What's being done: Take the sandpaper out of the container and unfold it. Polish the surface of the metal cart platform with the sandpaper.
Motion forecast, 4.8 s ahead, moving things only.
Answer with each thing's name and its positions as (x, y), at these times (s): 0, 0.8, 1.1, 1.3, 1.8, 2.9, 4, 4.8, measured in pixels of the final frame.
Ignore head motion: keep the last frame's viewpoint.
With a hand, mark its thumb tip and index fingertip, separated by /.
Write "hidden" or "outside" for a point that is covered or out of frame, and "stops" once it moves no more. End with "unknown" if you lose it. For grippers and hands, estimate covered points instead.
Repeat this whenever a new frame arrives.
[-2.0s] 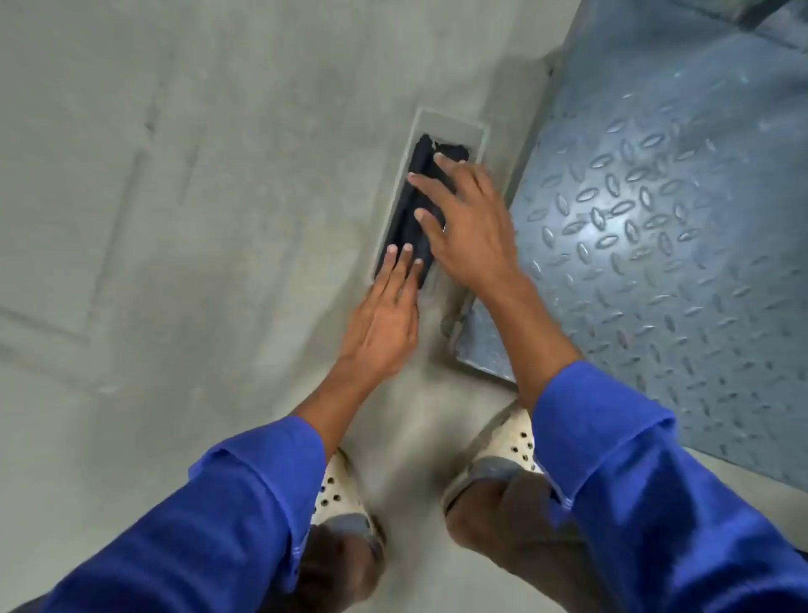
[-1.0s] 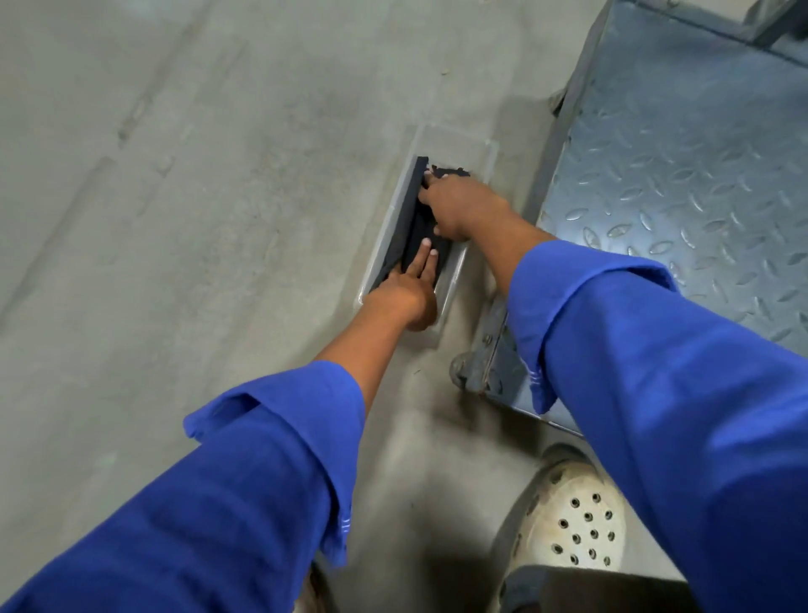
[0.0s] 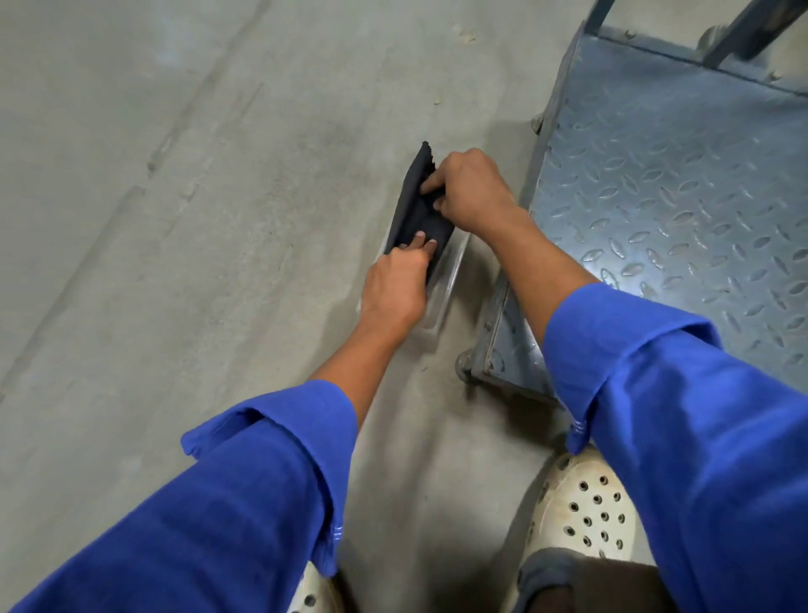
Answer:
black sandpaper sheet: (422, 217) (600, 217) (583, 232) (586, 236) (598, 232) (602, 236) (634, 226) (630, 189)
left hand: (401, 271)/(428, 230) (592, 321)/(628, 246) (617, 341)/(608, 265) (604, 340)/(585, 262) (552, 236)/(524, 216) (554, 280)/(549, 224) (543, 184)/(533, 145) (549, 156)/(551, 114)
right hand: (450, 197)/(426, 183) (638, 191)/(619, 160) (620, 210)/(613, 172) (611, 216)/(622, 159) (607, 229)/(628, 186) (585, 191)/(596, 157) (611, 184)/(634, 149) (597, 158)/(609, 120)

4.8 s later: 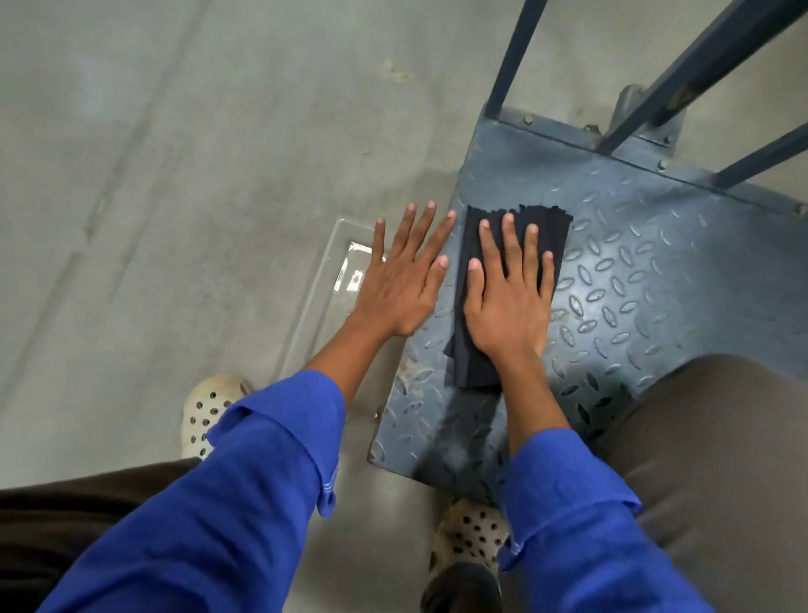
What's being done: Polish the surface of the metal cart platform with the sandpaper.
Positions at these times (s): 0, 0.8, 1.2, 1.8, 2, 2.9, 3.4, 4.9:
black sandpaper sheet: (505, 293) (512, 213) (536, 217) (499, 213) (505, 215) (534, 202) (495, 220) (508, 338)
left hand: (440, 253)/(445, 208) (422, 327)/(451, 284) (422, 323)/(450, 288) (424, 323)/(453, 288) (424, 322)/(455, 289) (424, 322)/(455, 290) (426, 320)/(456, 289) (475, 169)/(501, 152)
right hand: (481, 258)/(496, 218) (482, 186)/(482, 147) (502, 179)/(512, 142) (468, 195)/(451, 160) (474, 189)/(468, 149) (503, 167)/(509, 130) (464, 192)/(465, 152) (480, 301)/(491, 261)

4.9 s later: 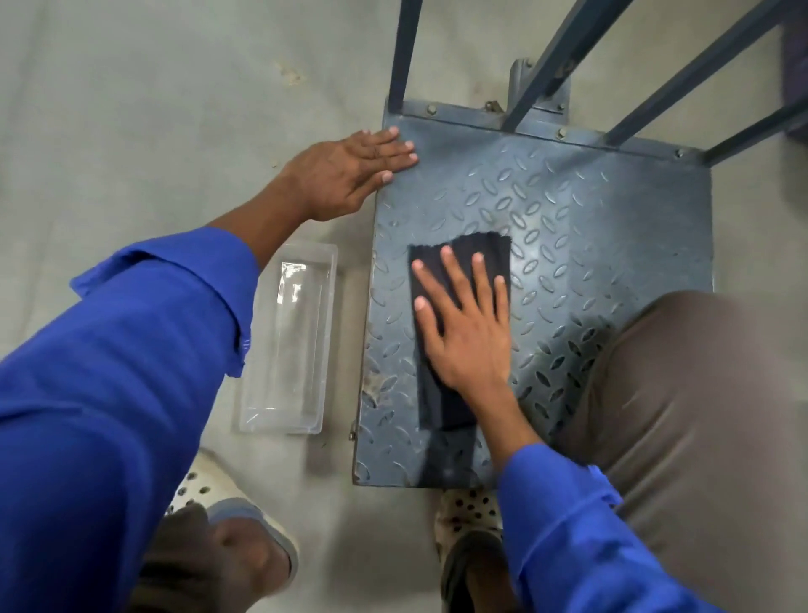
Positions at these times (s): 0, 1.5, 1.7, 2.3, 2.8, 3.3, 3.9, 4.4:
black sandpaper sheet: (460, 329) (404, 361) (470, 326) (418, 375) (417, 441) (445, 434) (481, 400) (502, 450)
left hand: (391, 169)/(413, 147) (387, 212)/(417, 179) (384, 216)/(414, 180) (368, 274)/(397, 247) (356, 321)/(385, 295) (355, 337)/(382, 310) (374, 367)/(414, 348) (458, 370)/(490, 334)
right hand: (426, 299)/(428, 257) (377, 299)/(389, 258) (445, 285)/(464, 247) (399, 319)/(411, 282) (393, 398)/(413, 359) (427, 385)/(453, 352) (458, 357)/(475, 323) (487, 402)/(515, 372)

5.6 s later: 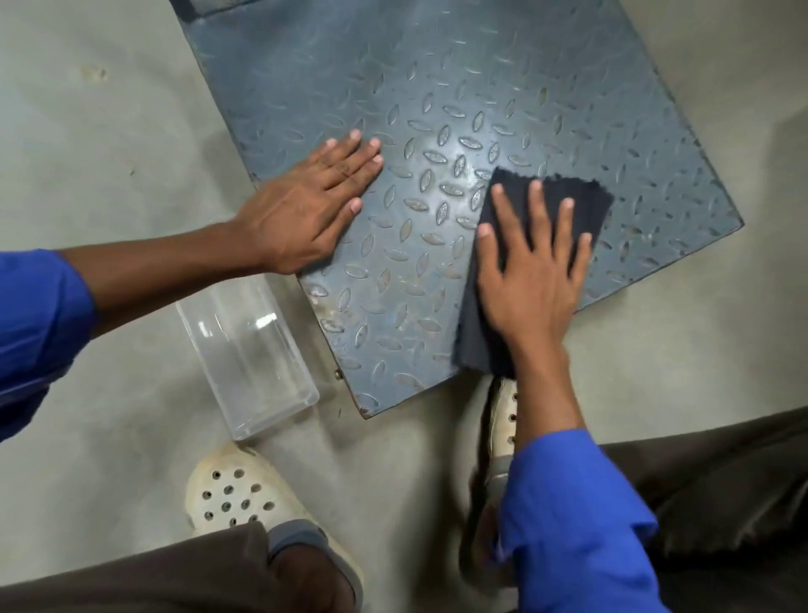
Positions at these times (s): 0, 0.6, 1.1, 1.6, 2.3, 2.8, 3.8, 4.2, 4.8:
black sandpaper sheet: (528, 272) (500, 233) (485, 237) (458, 198) (460, 116) (439, 81) (424, 40) (414, 53) (455, 179)
left hand: (364, 197)/(381, 146) (353, 150)/(350, 97) (357, 141)/(355, 87) (344, 100)/(333, 45) (319, 60)/(314, 11) (322, 62)/(314, 10) (317, 59)/(305, 5) (315, 56)/outside (363, 111)/(369, 61)
right hand: (488, 227)/(507, 184) (456, 185)/(467, 143) (438, 195)/(443, 151) (411, 161)/(415, 116) (410, 80)/(410, 37) (394, 37)/outside (369, 1)/outside (360, 21)/outside (417, 145)/(412, 98)

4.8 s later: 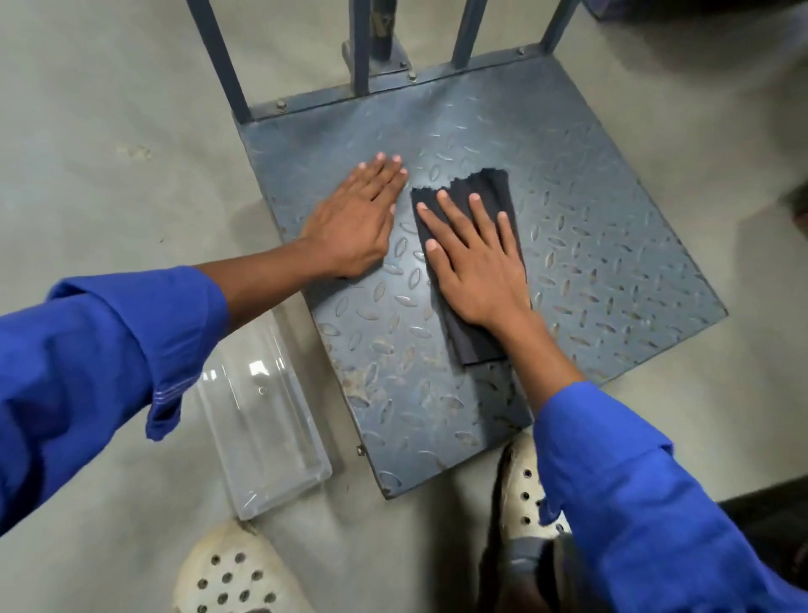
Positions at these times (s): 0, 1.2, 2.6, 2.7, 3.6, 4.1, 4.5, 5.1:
black sandpaper sheet: (472, 265) (501, 303) (542, 154) (530, 135) (512, 151) (481, 162) (516, 244) (528, 324)
left hand: (394, 205)/(400, 164) (399, 177)/(395, 133) (434, 133)/(416, 85) (434, 132)/(416, 85) (433, 153)/(409, 100) (430, 154)/(408, 103) (436, 158)/(423, 109) (447, 214)/(445, 165)
right hand: (440, 235)/(436, 196) (461, 264)/(471, 225) (509, 119)/(508, 93) (495, 98)/(496, 71) (475, 113)/(474, 83) (447, 139)/(431, 110) (481, 209)/(475, 172) (499, 276)/(507, 237)

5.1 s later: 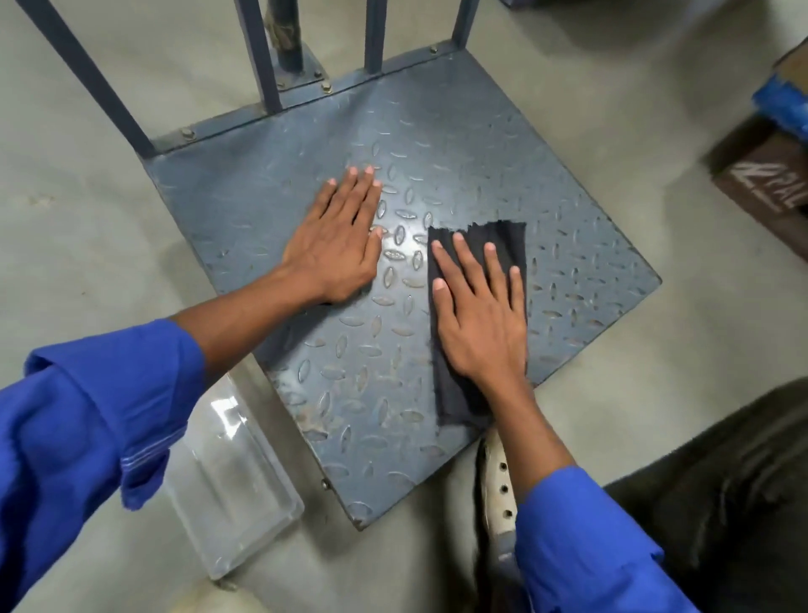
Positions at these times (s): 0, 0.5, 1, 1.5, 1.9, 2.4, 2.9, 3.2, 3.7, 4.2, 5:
black sandpaper sheet: (477, 322) (487, 389) (477, 300) (498, 309) (446, 214) (552, 317) (559, 302) (513, 339) (474, 222) (463, 126) (463, 135)
left hand: (381, 224)/(372, 174) (396, 233)/(386, 180) (414, 216)/(403, 165) (415, 195)/(403, 144) (395, 163)/(385, 124) (400, 166)/(386, 121) (404, 168)/(389, 124) (405, 169)/(388, 125) (401, 164)/(386, 121) (405, 123)/(387, 80) (392, 124)/(368, 83)
right hand: (442, 279)/(444, 239) (452, 346)/(463, 301) (448, 260)/(456, 220) (470, 261)/(487, 223) (425, 171)/(440, 137) (536, 266)/(566, 240) (534, 255)/(549, 224) (484, 290)/(500, 252) (442, 185)/(440, 150) (429, 91)/(425, 64) (430, 111)/(419, 84)

